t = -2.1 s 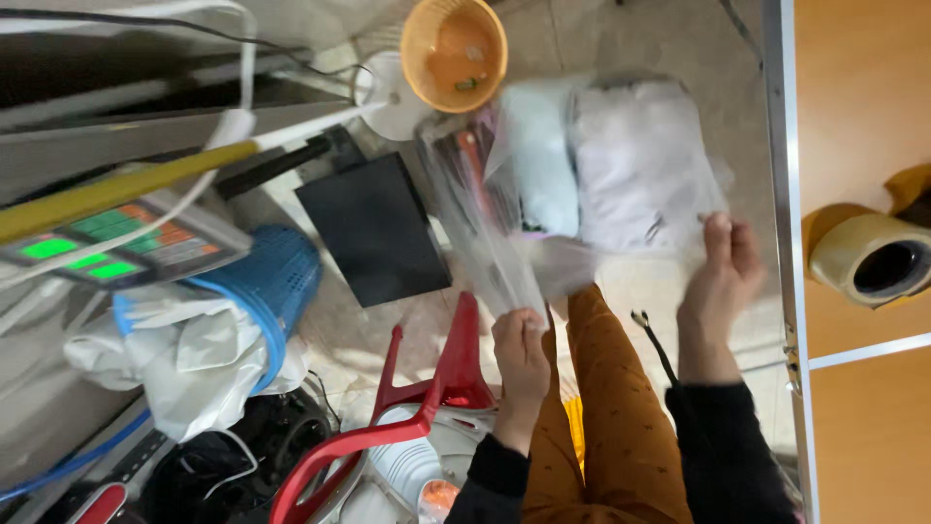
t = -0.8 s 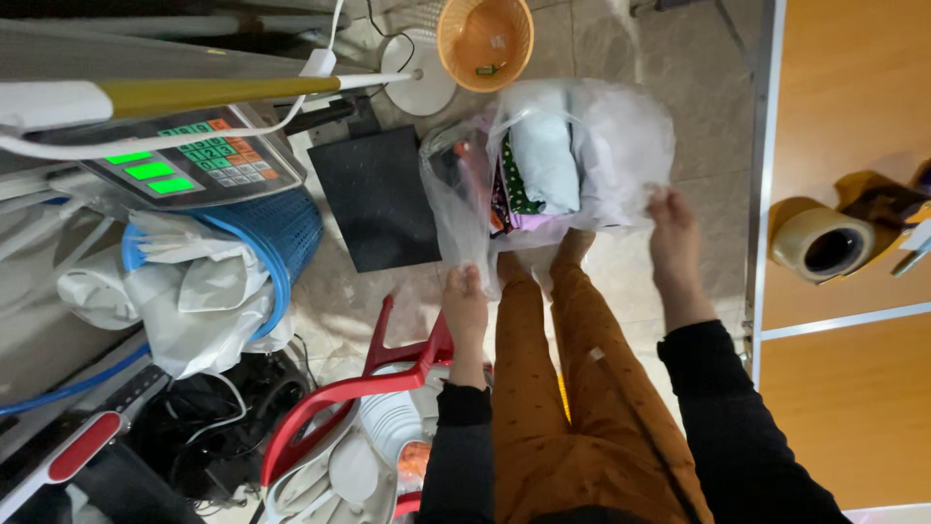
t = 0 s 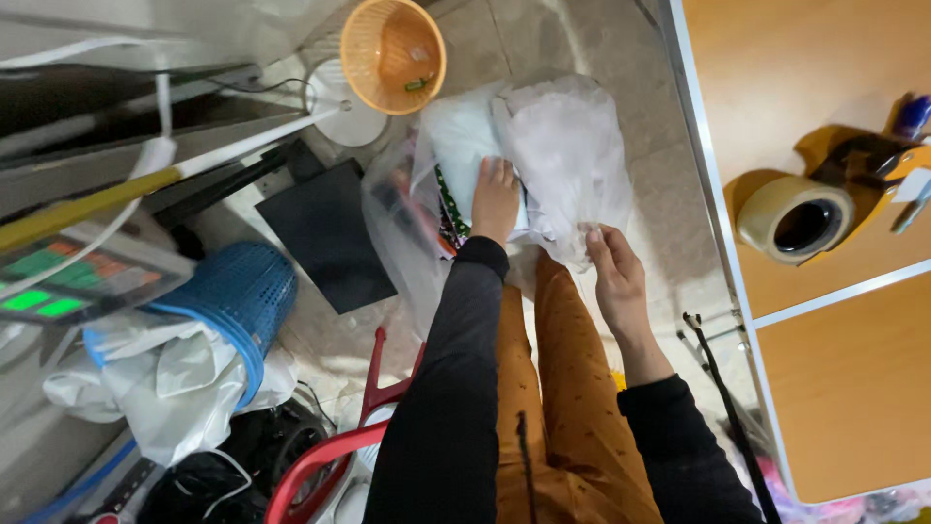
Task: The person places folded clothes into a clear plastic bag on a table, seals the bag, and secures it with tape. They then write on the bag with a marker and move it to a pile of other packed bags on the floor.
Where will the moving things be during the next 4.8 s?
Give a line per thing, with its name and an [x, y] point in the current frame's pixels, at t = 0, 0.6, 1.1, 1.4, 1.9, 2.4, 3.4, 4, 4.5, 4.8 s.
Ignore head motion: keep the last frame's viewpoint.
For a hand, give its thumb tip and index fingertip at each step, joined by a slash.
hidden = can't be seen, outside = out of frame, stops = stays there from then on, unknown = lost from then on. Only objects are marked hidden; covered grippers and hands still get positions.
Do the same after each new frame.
clear plastic bag of folded clothes: [502, 178] [507, 182] [518, 175] [503, 197] [499, 139] [503, 90] [538, 134] stops
left hand: [514, 193]/[510, 181] [510, 243]/[496, 217] [473, 292]/[467, 268] [438, 315]/[438, 313] [481, 279]/[493, 293] [555, 230]/[531, 218] [583, 412]/[569, 360] [644, 464]/[665, 425] outside outside
right hand: [593, 237]/[581, 230] [593, 239]/[588, 225] [567, 255]/[578, 235] [604, 214]/[592, 203] [520, 94]/[523, 99] [472, 135]/[496, 57] [630, 441]/[674, 404] outside outside/[812, 521] outside

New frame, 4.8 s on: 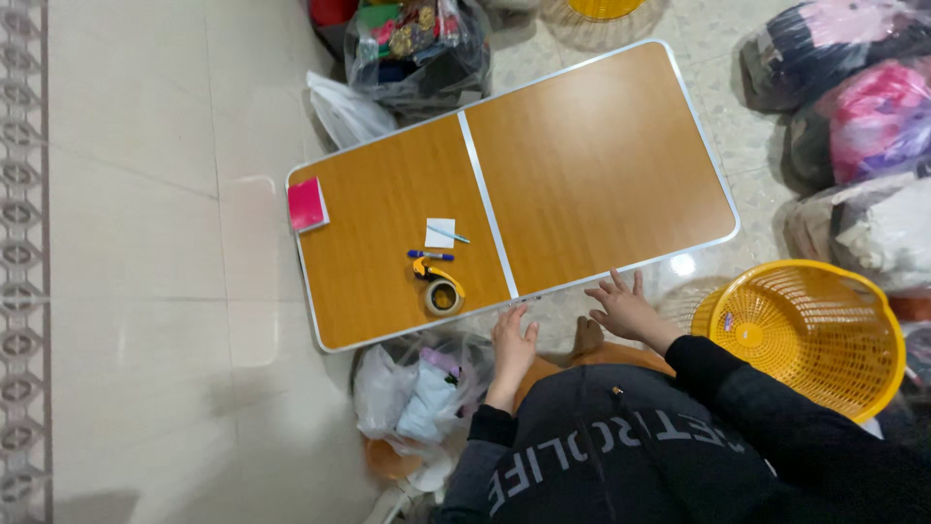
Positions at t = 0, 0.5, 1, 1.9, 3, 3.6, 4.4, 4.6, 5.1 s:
yellow plastic laundry basket: [804, 338] [804, 338] [804, 338] [804, 338] [804, 338] [804, 338] [818, 345] [812, 343] [849, 338]
left hand: [535, 325]/[524, 306] [503, 309]/[498, 294] [617, 306]/[619, 289] [783, 329]/[786, 315] outside [874, 374]/[880, 367] [756, 315]/[771, 298] [764, 319]/[778, 304] [806, 298]/[834, 273]
right hand: [594, 315]/[590, 291] [590, 359]/[594, 335] [655, 373]/[669, 349] [777, 402]/[793, 389] [755, 369]/[763, 367] [764, 381]/[768, 385] [752, 387]/[750, 416] [752, 389]/[751, 400] [738, 387]/[732, 389]

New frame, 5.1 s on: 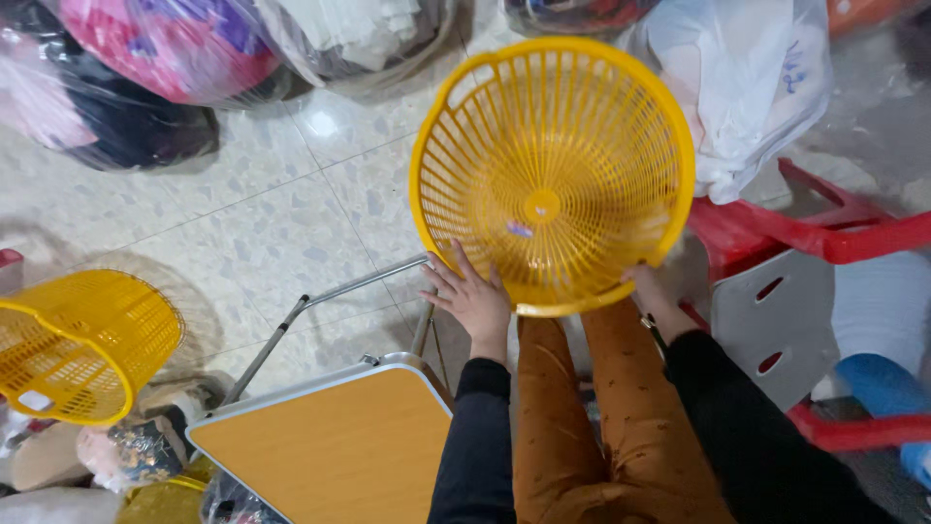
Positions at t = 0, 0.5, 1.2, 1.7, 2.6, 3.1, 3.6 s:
yellow plastic laundry basket: [551, 178] [575, 320] [551, 389] [568, 405] [508, 304] [261, 284] [246, 469]
left hand: [493, 263]/[450, 238] [437, 355]/[379, 320] [346, 447]/[282, 384] outside/[231, 474] [484, 439]/[428, 411] [308, 443]/[256, 407] outside
right hand: [628, 275]/[629, 269] [700, 373]/[688, 381] [766, 325]/[833, 246] [485, 323]/[459, 278] [455, 383]/[379, 361] [232, 444]/[112, 440] outside

